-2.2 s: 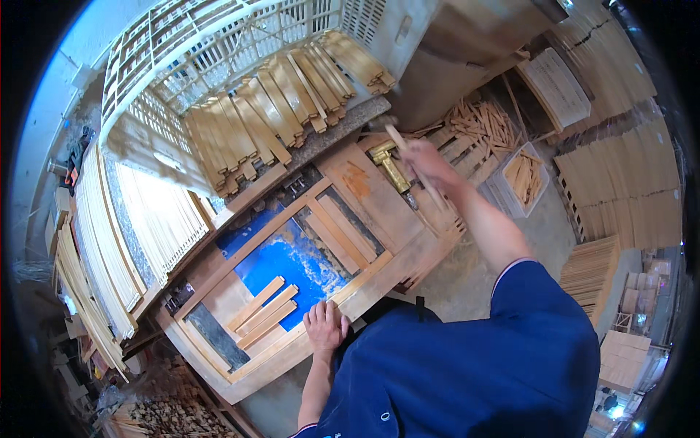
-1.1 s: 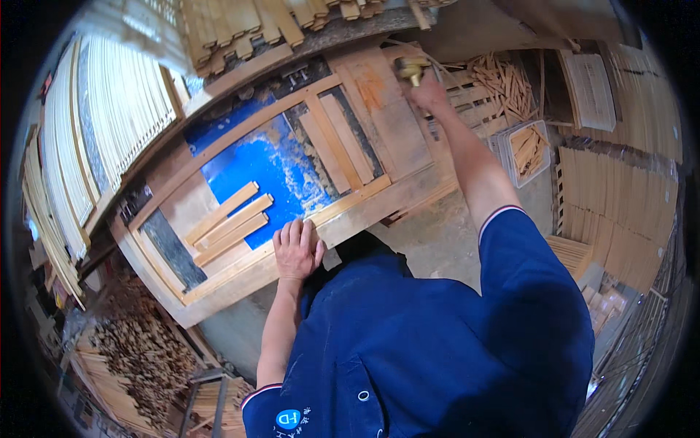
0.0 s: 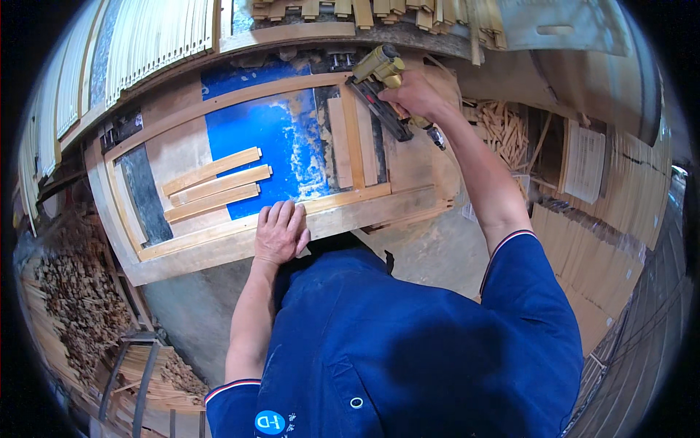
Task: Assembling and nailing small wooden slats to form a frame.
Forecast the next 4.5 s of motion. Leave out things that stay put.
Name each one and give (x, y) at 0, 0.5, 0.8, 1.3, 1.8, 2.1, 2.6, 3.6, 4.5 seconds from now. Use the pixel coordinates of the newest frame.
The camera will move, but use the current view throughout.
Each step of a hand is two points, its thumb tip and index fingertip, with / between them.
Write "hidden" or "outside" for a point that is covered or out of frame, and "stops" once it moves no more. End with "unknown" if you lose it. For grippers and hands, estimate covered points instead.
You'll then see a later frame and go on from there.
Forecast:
gold pneumatic nail gun: (383, 88) (381, 86) (382, 85) (389, 200) (386, 206) (389, 201) (238, 155) (129, 138) (174, 240)
left hand: (304, 230)/(300, 205) (304, 230)/(299, 205) (304, 231)/(299, 206) (304, 229)/(301, 203) (306, 228)/(301, 204) (306, 226)/(300, 201) (235, 232)/(223, 218) (215, 229)/(208, 230) (236, 227)/(227, 204)
right hand: (379, 96)/(382, 93) (378, 94)/(389, 99) (382, 96)/(393, 94) (407, 209)/(393, 189) (406, 213)/(395, 199) (411, 212)/(401, 198) (230, 179)/(242, 163) (128, 156)/(137, 137) (175, 250)/(165, 239)

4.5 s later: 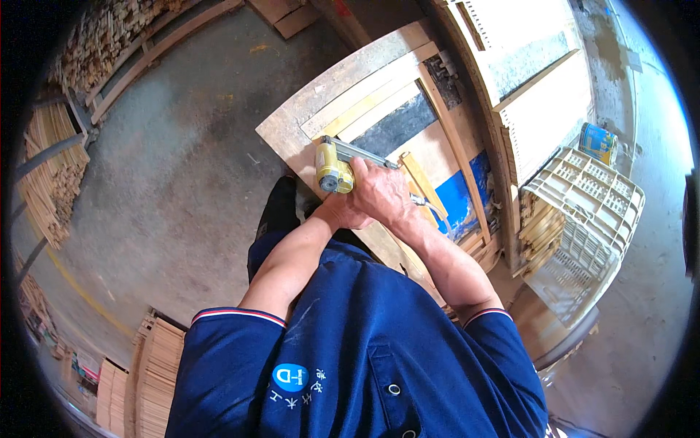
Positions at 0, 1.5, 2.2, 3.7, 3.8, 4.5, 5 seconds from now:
gold pneumatic nail gun: (343, 166) (469, 278) stops
rectangular wooden slat frame: (402, 175) (402, 175) (428, 187) (376, 282) (373, 271) hidden hidden
left hand: (374, 217)/(381, 196) (346, 185)/(354, 176) (359, 192)/(360, 179) (321, 218)/(323, 200) (317, 219)/(318, 201) (501, 71)/(489, 55) (500, 77)/(501, 77)
right hand: (354, 184)/(358, 167) (471, 249)/(477, 247) (485, 228)/(499, 232) (390, 280)/(387, 276) (387, 282)/(386, 278) (392, 293)/(385, 291) (412, 300)/(414, 296)

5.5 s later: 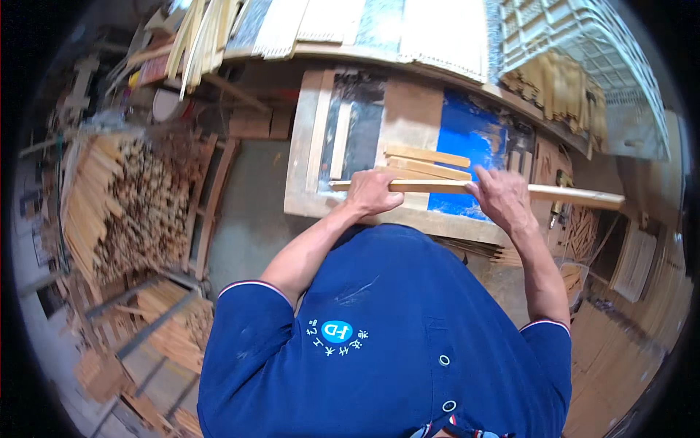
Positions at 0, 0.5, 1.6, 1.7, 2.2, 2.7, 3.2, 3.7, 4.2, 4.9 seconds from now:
long wooden slat: (470, 188) (435, 205) (417, 213) stops
long wooden slat: hidden hidden outside (385, 24) (451, 135) (439, 109) (447, 113) stops
short notched wooden slat: (416, 176) (416, 176) (416, 176) (416, 176) (416, 176) (420, 184) (402, 186) (324, 127) (328, 131) (328, 139)
short notched wooden slat: (427, 155) (427, 155) (427, 155) (427, 155) (427, 155) (427, 155) (421, 158) (420, 146) (521, 171) (517, 167)
left hand: (396, 190)/(389, 180) (363, 181)/(362, 173) (272, 67)/(272, 61) (299, 99)/(300, 90) (397, 169)/(404, 157) (398, 196)/(394, 177) (370, 199)/(368, 192) (323, 156)/(319, 148) (358, 174)/(357, 165) (399, 201)/(399, 191)
right hand: (469, 185)/(478, 171) (436, 202)/(445, 204) (457, 158)/(467, 139) (456, 137)/(465, 106) (465, 149)/(467, 133) (443, 114)/(445, 104) (443, 158)/(443, 144) (449, 162)/(441, 151) (510, 198)/(514, 189) (505, 199)/(505, 184)

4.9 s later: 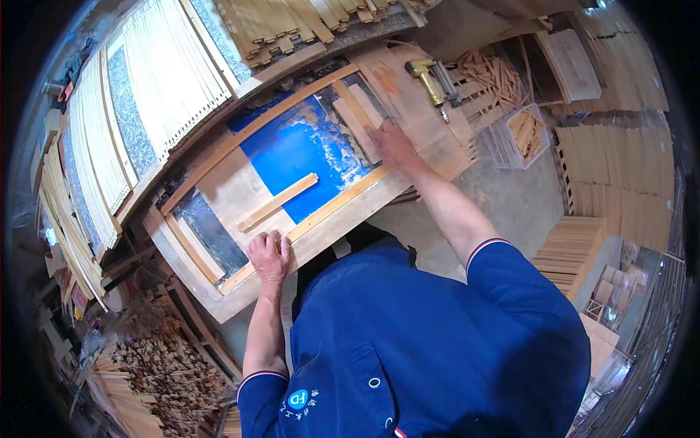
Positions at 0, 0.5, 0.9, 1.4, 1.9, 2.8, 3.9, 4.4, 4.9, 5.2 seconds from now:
gold pneumatic nail gun: (432, 82) (431, 79) (441, 74) (362, 75) (363, 77) (413, 165) (193, 210) (163, 221) (163, 221) (180, 250)
short notched wooden slat: (357, 108) (365, 121) stops
left hand: (285, 240)/(277, 233) (312, 215)/(297, 211) (313, 215)/(296, 210) (313, 217)/(296, 211) (312, 217)/(296, 210) (312, 216)/(296, 210) (274, 248)/(265, 246) (280, 247)/(272, 246) stops
right hand: (378, 141)/(366, 129) (426, 89)/(432, 77) (434, 84)/(441, 74) (366, 83)/(375, 82) (370, 83)/(377, 83) (436, 165)/(420, 155) (218, 198)/(225, 190) (184, 202)/(188, 196) (186, 196)/(188, 194) (210, 229)/(203, 222)

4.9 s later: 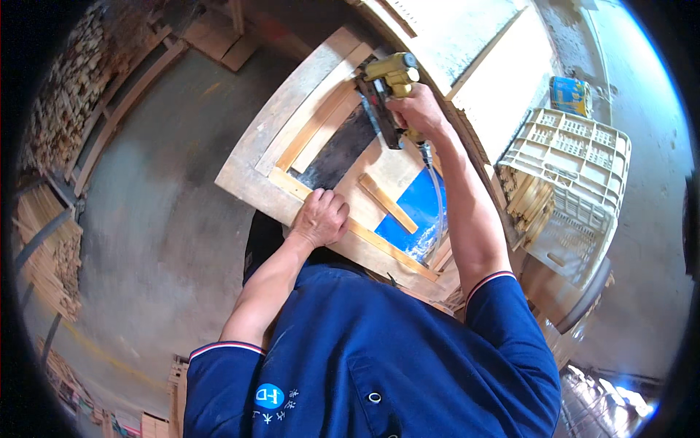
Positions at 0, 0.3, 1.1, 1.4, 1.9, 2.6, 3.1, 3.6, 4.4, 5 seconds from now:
gold pneumatic nail gun: (389, 91) (358, 122) (301, 193) (314, 200) (466, 266) (478, 253) (478, 259) stops
long wooden slat: (359, 231) (359, 231) (359, 231) (359, 231) (359, 231) (359, 231) (359, 231) (404, 278) hidden hidden
long wooden slat: (426, 152) (426, 152) (426, 152) (426, 152) (426, 152) (426, 152) (423, 157) (461, 243) hidden hidden
short notched wooden slat: (316, 123) (316, 123) (316, 123) (316, 123) (316, 123) (316, 123) (316, 123) (412, 118) hidden hidden
short notched wooden slat: (455, 244) (455, 244) (455, 244) (455, 244) (455, 244) (455, 244) (455, 244) (444, 301) hidden hidden
rectangular wooden slat frame: hidden hidden hidden hidden (378, 190) (378, 190) (374, 180) (422, 242) (380, 303) (384, 275)
left hand: (345, 217)/(341, 212) (348, 219)/(343, 213) (351, 225)/(354, 204) (343, 226)/(346, 209) (330, 211)/(331, 202) (316, 205)/(315, 196) (317, 204)/(317, 196) (357, 219)/(354, 208) (357, 332)/(359, 327) (323, 265)/(322, 250)
right hand: (392, 104)/(398, 110) (365, 146)/(367, 131) (321, 207)/(321, 190) (334, 214)/(329, 193) (454, 274)/(462, 265) (466, 247)/(476, 246) (428, 177)/(438, 167) (481, 299)/(499, 297) (393, 309)/(393, 307) (387, 281)/(385, 278)

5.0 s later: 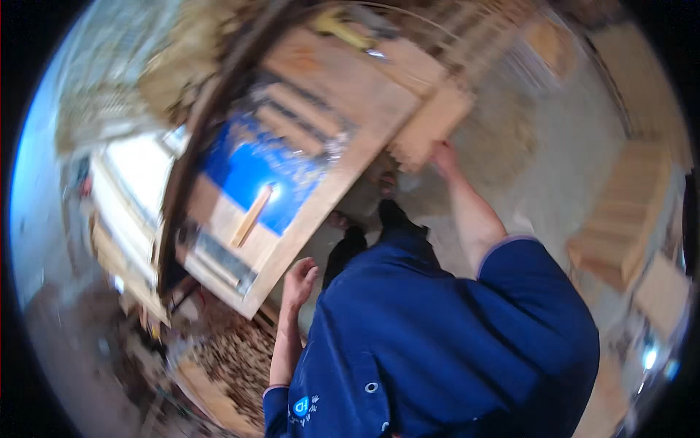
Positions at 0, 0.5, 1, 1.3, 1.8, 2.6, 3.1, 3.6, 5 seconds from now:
short notched wooden slat: (253, 216) (253, 216) (253, 216) (253, 216) (253, 216) (253, 216) (253, 216) (253, 216) (219, 248)
long wooden slat: hidden hidden (155, 144) (142, 186) (314, 153) (346, 192) (352, 199) stops
long wooden slat: hidden hidden hidden hidden hidden (127, 247) (113, 234) (247, 191) (232, 153)
left hand: (316, 269)/(311, 260) (216, 238)/(216, 233) (157, 174)/(164, 176) (151, 212)/(156, 211) (260, 247)/(252, 252) (148, 257)/(150, 259) (142, 259)/(147, 263) (223, 248)/(211, 246) (239, 262)/(230, 262)
right hand: (429, 141)/(428, 140) (445, 139)/(443, 137) (443, 167)/(449, 159) (362, 163)/(367, 146) (243, 216)/(236, 206) (304, 213)/(302, 206) (285, 217)/(282, 208) (225, 216)/(203, 209) (196, 67)/(193, 59)

